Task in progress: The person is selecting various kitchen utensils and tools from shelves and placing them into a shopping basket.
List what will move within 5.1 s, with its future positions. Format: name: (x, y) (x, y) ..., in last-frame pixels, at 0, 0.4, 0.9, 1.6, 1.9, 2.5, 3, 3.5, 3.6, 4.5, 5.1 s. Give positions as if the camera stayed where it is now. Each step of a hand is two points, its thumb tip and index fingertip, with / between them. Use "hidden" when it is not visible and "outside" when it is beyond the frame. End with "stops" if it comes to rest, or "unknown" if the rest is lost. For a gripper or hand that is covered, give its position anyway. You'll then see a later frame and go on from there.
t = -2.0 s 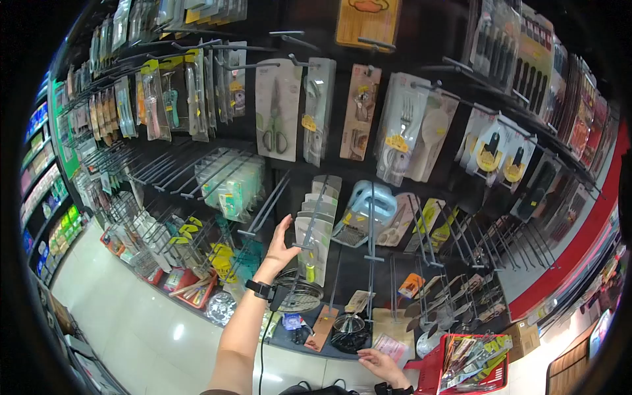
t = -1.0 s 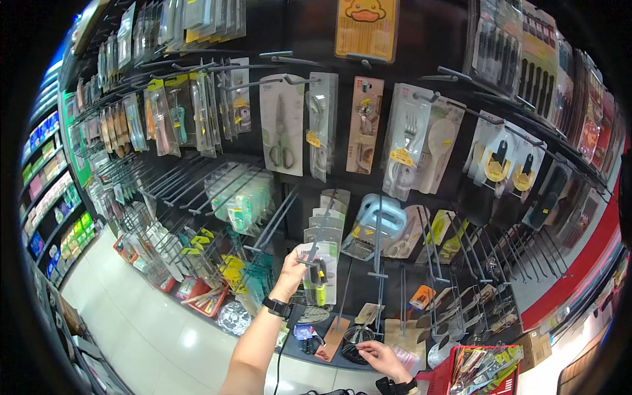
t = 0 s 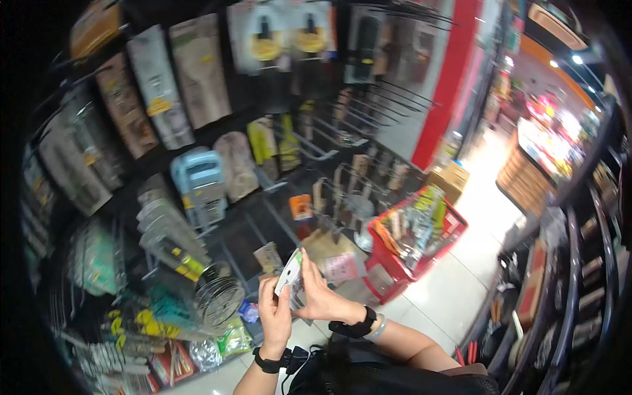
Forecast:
green-handled peeler on white card: (291, 276) (373, 252) (424, 221) (398, 233) (384, 227) (393, 235) (395, 235) (398, 239) stops
green-handled peelers in gray packs: (178, 253) (178, 253) (178, 253) (178, 253) (178, 253) (178, 253) (164, 246) (169, 275) (173, 290) (355, 233) (418, 212)
left hand: (286, 288)/(286, 284) (364, 268)/(365, 256) (347, 263)/(350, 264) (334, 258)/(335, 258) (299, 266)/(300, 264) (157, 261)/(137, 258) (149, 237)/(143, 231) (148, 268)/(143, 260) (150, 283)/(147, 277) (369, 230)/(369, 217) (369, 232)/(372, 229)
right hand: (289, 309)/(304, 249) (369, 261)/(400, 221) (414, 226)/(436, 199) (398, 243)/(407, 215) (389, 230)/(394, 202) (394, 253)/(402, 223) (390, 255)/(401, 233) (349, 253)/(353, 230) (333, 255)/(330, 236) (349, 247)/(387, 207) (413, 217)/(439, 192)

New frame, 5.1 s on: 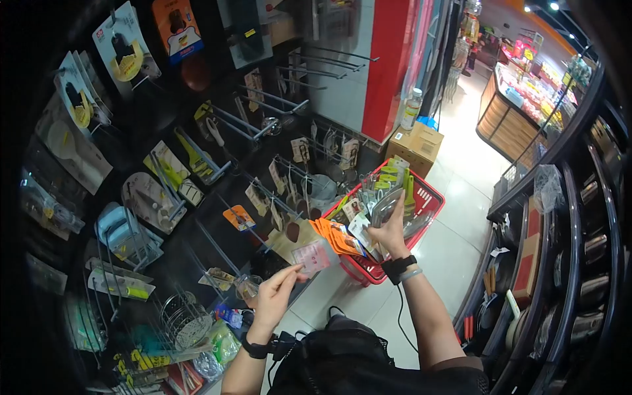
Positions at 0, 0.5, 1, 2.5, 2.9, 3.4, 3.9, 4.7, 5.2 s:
green-handled peelers in gray packs: (386, 209) (350, 216) (363, 216) (371, 230) (379, 235) stops
green-handled peeler on white card: (121, 284) (121, 284) (121, 284) (115, 288) (124, 332) (169, 337) (291, 278) (368, 220) (357, 235)
left hand: (291, 276)/(299, 268) (230, 321)/(236, 317) (161, 334)/(164, 330) (95, 280)/(95, 274) (108, 327)/(104, 323) (143, 342)/(144, 343) (280, 299)/(274, 283) (362, 242)/(366, 235) (348, 251)/(352, 243)
right hand: (373, 225)/(407, 191) (354, 241)/(369, 206) (361, 249)/(371, 212) (343, 276)/(345, 254) (313, 281)/(310, 258) (232, 340)/(212, 300) (282, 296)/(320, 247) (364, 248)/(391, 213) (364, 266)/(376, 232)

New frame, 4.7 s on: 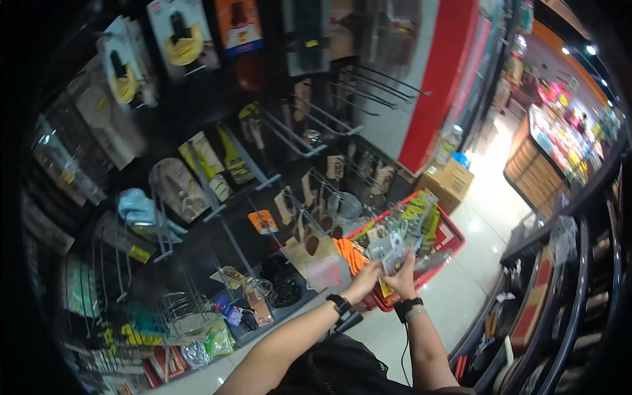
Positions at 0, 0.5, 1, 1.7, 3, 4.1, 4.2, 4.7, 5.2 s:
green-handled peeler on white card: (392, 252) (380, 263) (382, 264) hidden hidden (387, 278) stops
bunch of black spatulas on white and yellow cards: (184, 49) (184, 49) (184, 49) (184, 49) (171, 52) (438, 243) (436, 248) (418, 257) (417, 260)
left hand: (382, 272)/(387, 266) (368, 278)/(373, 271) (297, 282)/(300, 274) (253, 311)/(257, 300) (238, 294)/(248, 288) (317, 278)/(322, 275) (323, 278)/(328, 275) stops
right hand: (384, 278)/(416, 250) (378, 294)/(396, 264) (371, 265)/(387, 245) (211, 55)/(237, 26) (179, 24)/(196, 3) (432, 247)/(435, 230) (430, 252)/(432, 238) (416, 258)/(420, 250) (415, 263)/(416, 254)

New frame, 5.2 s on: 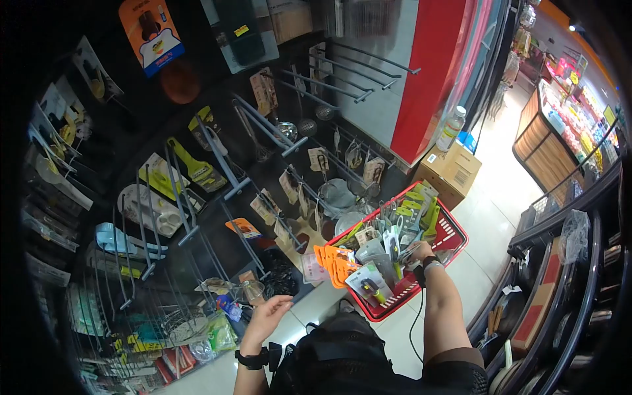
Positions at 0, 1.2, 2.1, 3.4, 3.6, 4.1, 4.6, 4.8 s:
bunch of black spatulas on white and yellow cards: (55, 155) (55, 155) (56, 155) (395, 262) (421, 244) (410, 259) (399, 258) hidden
left hand: (289, 306)/(292, 300) (254, 316)/(258, 307) (221, 332)/(224, 322) (268, 327)/(275, 319) (285, 324)/(292, 316) (294, 313)/(299, 307) (287, 313)/(290, 306) (274, 312)/(277, 305)
right hand: (407, 262)/(408, 251) (51, 212)/(63, 121) (45, 144)/(53, 117) (370, 274)/(379, 213) (414, 252)/(417, 230) (403, 271)/(406, 259) (394, 259)/(406, 241) (384, 246)/(392, 228)

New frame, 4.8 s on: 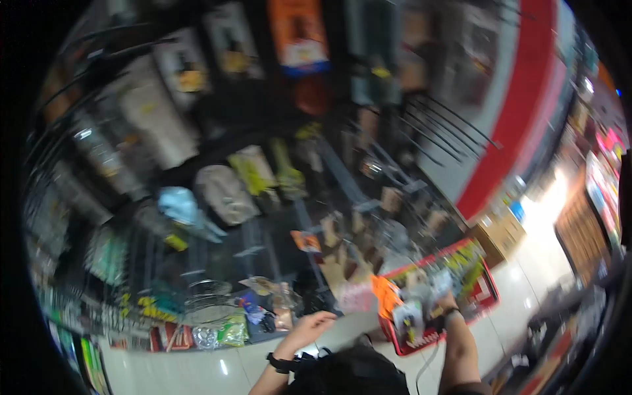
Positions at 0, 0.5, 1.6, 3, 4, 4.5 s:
bunch of packaged steel forks: (107, 163) (107, 163) (118, 148) (87, 182) (48, 249) (40, 255)
left hand: (340, 326)/(343, 321) (223, 322)/(221, 318) (172, 292)/(155, 277) (181, 296)/(155, 279) (124, 269)/(78, 242) (122, 308)/(95, 301)
right hand: (434, 302)/(445, 288) (386, 302)/(376, 281) (108, 152)/(128, 102) (87, 177)/(98, 135) (60, 281)/(52, 227) (77, 282)/(62, 212)

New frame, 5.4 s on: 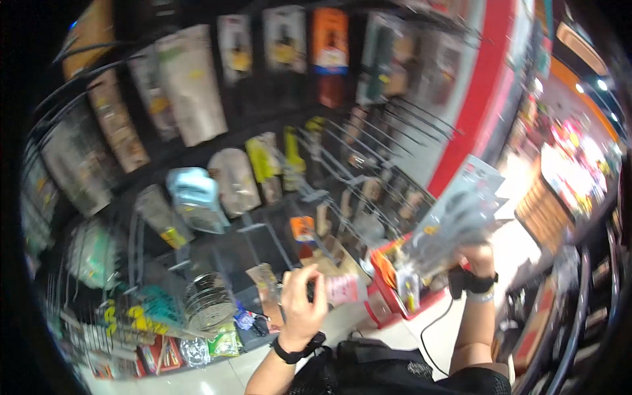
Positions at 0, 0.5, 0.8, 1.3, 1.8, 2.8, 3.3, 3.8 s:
bunch of packaged steel forks: (454, 219) (451, 237) (425, 249) (406, 246) (427, 236) hidden hidden hidden
left hand: (313, 274)/(309, 264) (380, 262)/(382, 256) (386, 256)/(387, 251) (379, 254)/(379, 248) (359, 258)/(355, 254) (229, 368)/(224, 357) outside outside
right hand: (446, 242)/(452, 222) (438, 252)/(456, 224) (418, 267)/(432, 238) (405, 272)/(423, 242) (382, 243)/(395, 216) (242, 364)/(208, 323) (47, 215)/(67, 180) (56, 175)/(69, 143)

